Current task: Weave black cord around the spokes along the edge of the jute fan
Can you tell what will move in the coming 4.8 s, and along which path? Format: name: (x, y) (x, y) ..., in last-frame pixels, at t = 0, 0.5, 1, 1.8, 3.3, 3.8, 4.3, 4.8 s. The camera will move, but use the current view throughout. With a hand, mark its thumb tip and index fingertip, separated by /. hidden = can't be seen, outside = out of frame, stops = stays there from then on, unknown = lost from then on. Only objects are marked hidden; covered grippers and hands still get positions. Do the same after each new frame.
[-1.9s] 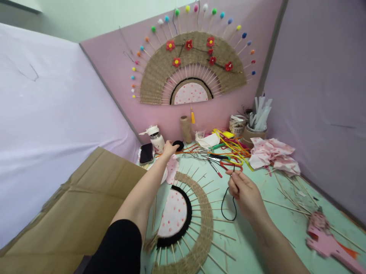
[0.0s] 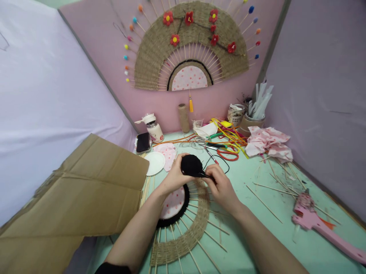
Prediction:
black yarn ball: (192, 165) (188, 160) (180, 149) (170, 133) stops
black cord: (213, 169) (221, 162) (247, 164) hidden (226, 169) (228, 164) (228, 165) (225, 166)
unfinished jute fan with bare spokes: (186, 206) (186, 206) (186, 206) (187, 200) (182, 205) (193, 218) (200, 226) (197, 224)
left hand: (200, 177)/(192, 156) (187, 162)/(186, 154) (176, 143)/(178, 145) (181, 161)/(177, 158) (164, 158)/(170, 151) (173, 164)/(180, 158) (182, 168)/(186, 160) (178, 163)/(182, 165)
right hand: (206, 176)/(207, 179) (232, 158)/(235, 162) (268, 153)/(265, 161) unknown

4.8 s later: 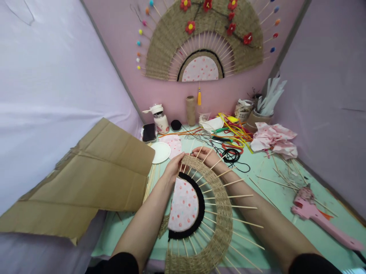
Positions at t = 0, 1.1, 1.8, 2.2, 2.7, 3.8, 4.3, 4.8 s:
left hand: (184, 152)/(188, 154) (182, 153)/(182, 154) (184, 159)/(191, 156) (182, 154)/(188, 154) (182, 154)/(184, 151) (184, 156)/(187, 152) (186, 157)/(184, 156) (182, 153)/(180, 154)
right hand: (193, 153)/(194, 151) (191, 148)/(191, 149) (196, 145)/(199, 144) (196, 146)/(198, 145) (195, 147)/(198, 146) (192, 152)/(190, 150) (192, 151)/(192, 151) (189, 154)/(190, 153)

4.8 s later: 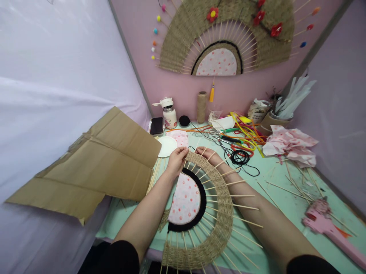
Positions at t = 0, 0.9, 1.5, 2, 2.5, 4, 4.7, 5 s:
black cord: (240, 158) (240, 157) (240, 157) (240, 157) (241, 155) (229, 167) (222, 169) (222, 169)
pink hot glue gun: (324, 225) (324, 225) (324, 225) (324, 225) (324, 225) (230, 144) (208, 146) (208, 146)
right hand: (196, 150)/(197, 149) (192, 152)/(192, 152) (192, 152)/(190, 153) (193, 150)/(189, 151) (213, 149)/(213, 149) (229, 146)/(222, 152) (209, 148)/(211, 159) (209, 149)/(211, 160)

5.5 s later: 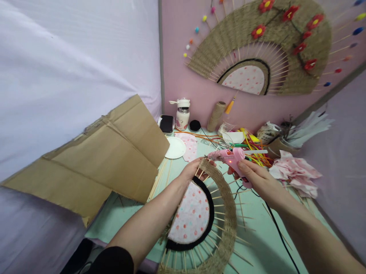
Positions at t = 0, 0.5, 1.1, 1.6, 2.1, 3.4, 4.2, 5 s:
black cord: (239, 185) (239, 185) (239, 185) (239, 183) (252, 173) (254, 173) (252, 174) (252, 175)
pink hot glue gun: (236, 160) (235, 160) (236, 160) (239, 160) hidden (310, 230) stops

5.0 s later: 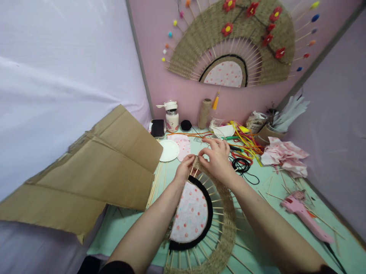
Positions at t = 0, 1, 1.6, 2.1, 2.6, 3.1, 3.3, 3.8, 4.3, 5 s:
black cord: (241, 166) (237, 174) (246, 162) (248, 164) (248, 164) (248, 164) (248, 164) (250, 163) stops
unfinished jute fan with bare spokes: (209, 216) (209, 217) (209, 214) (210, 215) (211, 215) (214, 217) stops
left hand: (196, 157)/(194, 156) (200, 160)/(200, 160) (196, 159)/(200, 156) (201, 168)/(206, 163) (204, 166)/(209, 170) (206, 170)/(211, 171) (207, 170)/(212, 173) (202, 162)/(209, 167) (203, 161)/(197, 157) (202, 163)/(203, 156)
right hand: (200, 155)/(201, 157) (218, 151)/(214, 150) (207, 161)/(196, 155) (204, 164)/(194, 154) (200, 159)/(195, 159) (203, 161)/(193, 152) (202, 160)/(195, 157) (205, 156)/(200, 157) (202, 157)/(201, 157) (202, 159)/(201, 158)

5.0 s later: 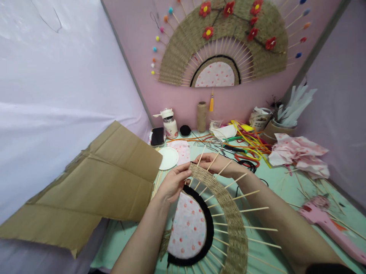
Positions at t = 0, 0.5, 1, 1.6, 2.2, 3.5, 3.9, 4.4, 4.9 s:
black cord: (246, 167) (247, 166) (247, 167) (248, 166) (247, 166) (245, 169) (245, 168) (245, 168) (233, 186)
right hand: (195, 166)/(196, 165) (198, 163)/(200, 166) (193, 166)/(190, 166) (197, 163)/(199, 164) (197, 164)/(199, 165) (195, 166)/(197, 166) (195, 167)/(197, 166) (198, 162)/(197, 161) (207, 157)/(208, 154)

